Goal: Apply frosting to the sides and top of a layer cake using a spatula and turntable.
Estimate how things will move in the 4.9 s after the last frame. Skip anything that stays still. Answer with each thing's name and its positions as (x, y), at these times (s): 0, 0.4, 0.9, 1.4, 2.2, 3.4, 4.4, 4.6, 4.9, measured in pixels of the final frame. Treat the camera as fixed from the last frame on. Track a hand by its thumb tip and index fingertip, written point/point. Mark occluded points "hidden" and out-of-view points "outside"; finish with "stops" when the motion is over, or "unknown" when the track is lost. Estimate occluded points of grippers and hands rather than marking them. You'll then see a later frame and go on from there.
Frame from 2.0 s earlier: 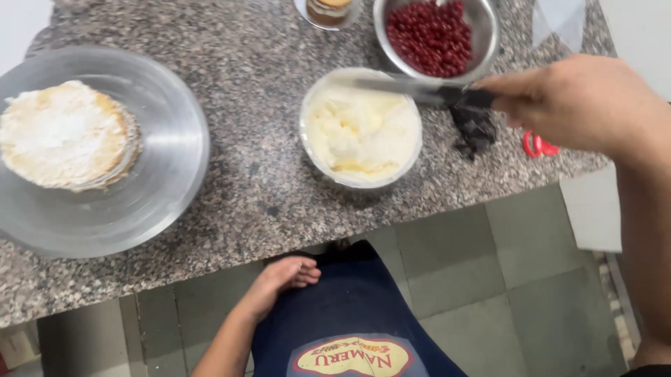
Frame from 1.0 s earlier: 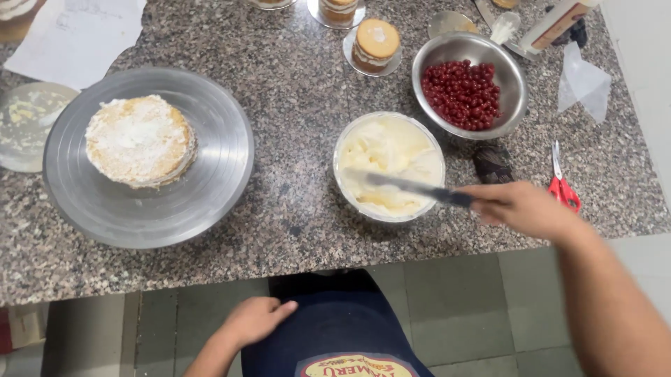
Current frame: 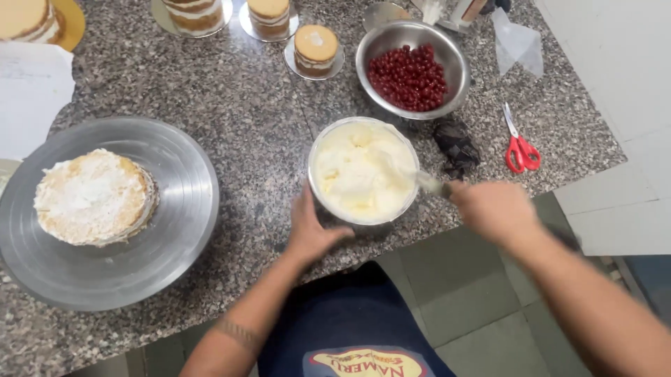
black-handled icing spatula: (435, 185) (409, 218) (435, 185) (406, 206) (445, 239) (416, 283) (418, 262) (376, 251) (355, 272)
plastic tub of frosting: (364, 172) (379, 168) (372, 158) (365, 156) (346, 172) stops
left hand: (360, 232)/(317, 175) (365, 222)/(315, 173) (369, 235)/(323, 183) (360, 202)/(322, 162) (328, 182)/(332, 178) (296, 246)/(319, 258) outside (215, 376)/(209, 374) (179, 369)/(184, 360)
right hand: (445, 203)/(437, 194) (432, 233)/(426, 224) (445, 214)/(432, 200) (420, 221)/(411, 219) (482, 284)/(463, 249) (440, 319)/(432, 295) (429, 289)/(422, 263) (389, 270)/(388, 244) (359, 291)/(360, 268)

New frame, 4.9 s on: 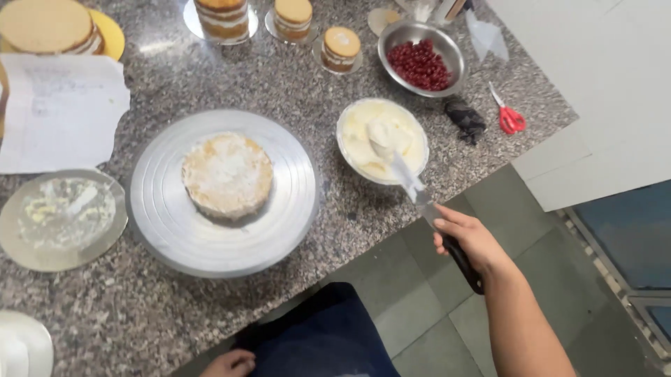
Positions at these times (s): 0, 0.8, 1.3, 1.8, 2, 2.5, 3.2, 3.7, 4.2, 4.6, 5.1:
black-handled icing spatula: (428, 209) (428, 217) (484, 206) (439, 196) (435, 208) (322, 160) (340, 184) (319, 179) (306, 194) (313, 179) (313, 179)
round layer cake with cream: (228, 176) (228, 176) (228, 176) (228, 176) (228, 176) (218, 175) (208, 175) (206, 174) (203, 174) (205, 173) (208, 171)
left hand: (252, 353)/(252, 346) (279, 283)/(289, 274) (368, 198)/(350, 174) (382, 198)/(363, 171) (369, 226)/(365, 204) (275, 258)/(282, 248) (121, 237)/(143, 222) (210, 272)/(223, 269) (222, 280)/(238, 273) (222, 282)/(237, 274) (185, 268)/(197, 255)
right hand: (438, 221)/(428, 207) (438, 229)/(426, 219) (511, 231)/(495, 209) (451, 201)/(442, 193) (443, 212)/(432, 211) (358, 186)/(338, 162) (356, 210)/(344, 171) (339, 214)/(318, 191) (340, 219)/(309, 191) (346, 218)/(320, 188) (347, 216)/(319, 187)

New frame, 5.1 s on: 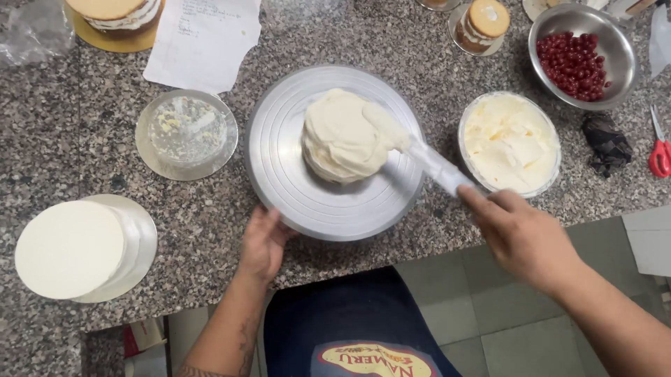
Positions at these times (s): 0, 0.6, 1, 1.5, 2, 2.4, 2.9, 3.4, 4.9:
black-handled icing spatula: (451, 179) (429, 203) (427, 197) (431, 197) (424, 201) (426, 243) (530, 271) (487, 268) (546, 306)
left hand: (292, 219)/(300, 208) (305, 232)/(318, 229) (307, 247)/(322, 237) (346, 250)/(341, 237) (369, 279)/(371, 260) (305, 225)/(310, 212) (256, 145)/(255, 137) (262, 118)/(263, 109) (282, 181)/(294, 167)
right hand: (475, 230)/(454, 190) (465, 240)/(443, 199) (468, 232)/(446, 194) (460, 242)/(439, 200) (455, 246)/(432, 206) (454, 274)/(435, 241) (529, 314)/(539, 288) (486, 285)/(481, 272) (557, 326)/(548, 309)

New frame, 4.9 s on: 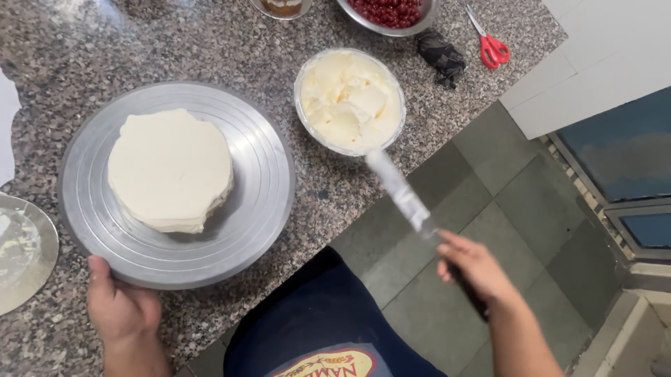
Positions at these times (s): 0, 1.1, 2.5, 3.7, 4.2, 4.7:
black-handled icing spatula: (429, 230) (424, 128) (425, 167) (131, 203) (179, 218) (111, 222)
metal cake turntable: (176, 185) (182, 181) (185, 172) (133, 204) (143, 201) (122, 200)
round layer cake with cream: (170, 171) (174, 168) (174, 156) (138, 182) (152, 191) (121, 185)
left hand: (94, 259)/(113, 231) (351, 153)/(308, 119) (328, 232)/(320, 201) (186, 273)/(192, 257) (150, 266)/(166, 252) (159, 267)/(171, 255)
right hand: (442, 244)/(433, 231) (454, 143)/(423, 126) (438, 173)/(428, 171) (202, 194)/(146, 175) (228, 203)/(176, 189) (164, 199)/(129, 179)

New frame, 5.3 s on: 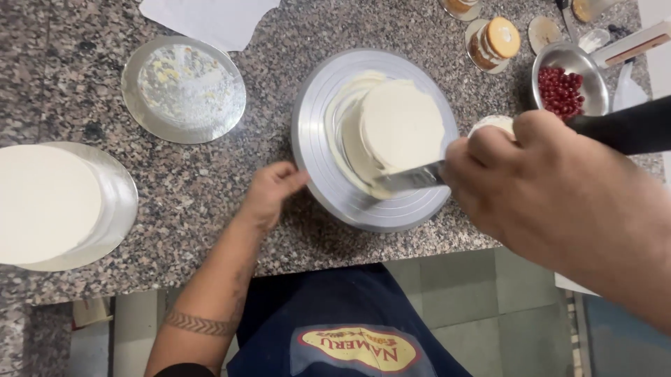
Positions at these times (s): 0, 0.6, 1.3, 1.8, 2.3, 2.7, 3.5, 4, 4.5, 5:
black-handled icing spatula: (435, 175) (634, 161) (566, 251) (575, 247) (568, 199) (433, 163) (415, 168) (443, 185) (425, 166) (441, 175)
metal cake turntable: (375, 140) (381, 145) (413, 150) (413, 150) (389, 147) (378, 143) (371, 148) (376, 149) (381, 151) (381, 151)
round layer cake with cream: (393, 129) (394, 136) (426, 137) (426, 137) (404, 127) (396, 127) (389, 138) (394, 137) (399, 137) (402, 139)
left hand: (314, 178)/(318, 175) (352, 257)/(350, 240) (494, 218)/(482, 172) (495, 214)/(486, 171) (340, 226)/(339, 214) (347, 216)/(351, 205) (366, 234)/(365, 213) (326, 190)/(326, 192) (346, 209)/(350, 206) (337, 208)/(339, 198)
right hand: (519, 189)/(503, 155) (664, 187)/(644, 162) (584, 284)/(577, 257) (608, 265)/(583, 243) (595, 234)/(572, 206) (524, 192)/(468, 153) (489, 195)/(458, 152) (523, 206)/(487, 164) (503, 192)/(474, 150) (536, 204)/(465, 161)

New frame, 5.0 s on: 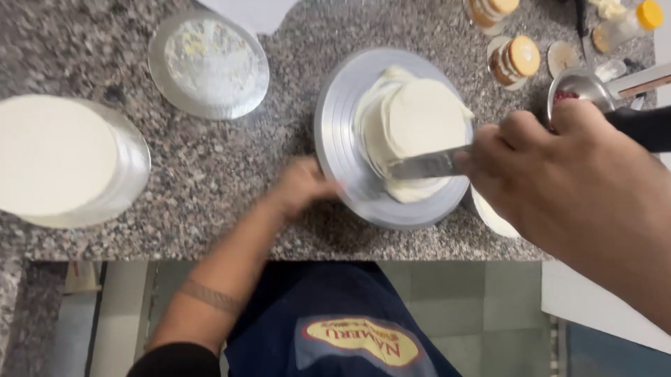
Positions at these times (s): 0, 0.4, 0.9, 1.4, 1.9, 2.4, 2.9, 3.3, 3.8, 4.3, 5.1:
black-handled icing spatula: (453, 162) (456, 168) (445, 165) (446, 166) (443, 165) (448, 177) (462, 179) (553, 248) (534, 316) (586, 317) (564, 236)
metal cake turntable: (393, 138) (393, 135) (395, 135) (392, 139) (389, 133) (393, 140) (393, 137) (395, 138) (385, 149) (390, 143) (402, 150)
round layer cake with cream: (416, 128) (415, 127) (416, 125) (413, 126) (411, 121) (412, 131) (414, 125) (410, 124) (397, 138) (402, 132) (416, 135)
left hand: (343, 190)/(345, 181) (340, 176)/(337, 174) (343, 180)/(340, 180) (348, 192)/(347, 177) (335, 181)/(331, 180) (338, 197)/(347, 168) (290, 119)/(309, 110) (318, 174)/(333, 170) (318, 109)/(331, 108) (311, 112)/(323, 107) (349, 215)/(356, 210)
right hand: (544, 198)/(479, 151) (538, 189)/(507, 152) (530, 195)/(516, 163) (524, 193)/(504, 152) (529, 191)/(519, 162) (541, 214)/(528, 181) (540, 219)/(543, 196) (569, 281)/(559, 248) (534, 348)/(543, 321) (593, 337)/(595, 318) (570, 272)/(557, 241)

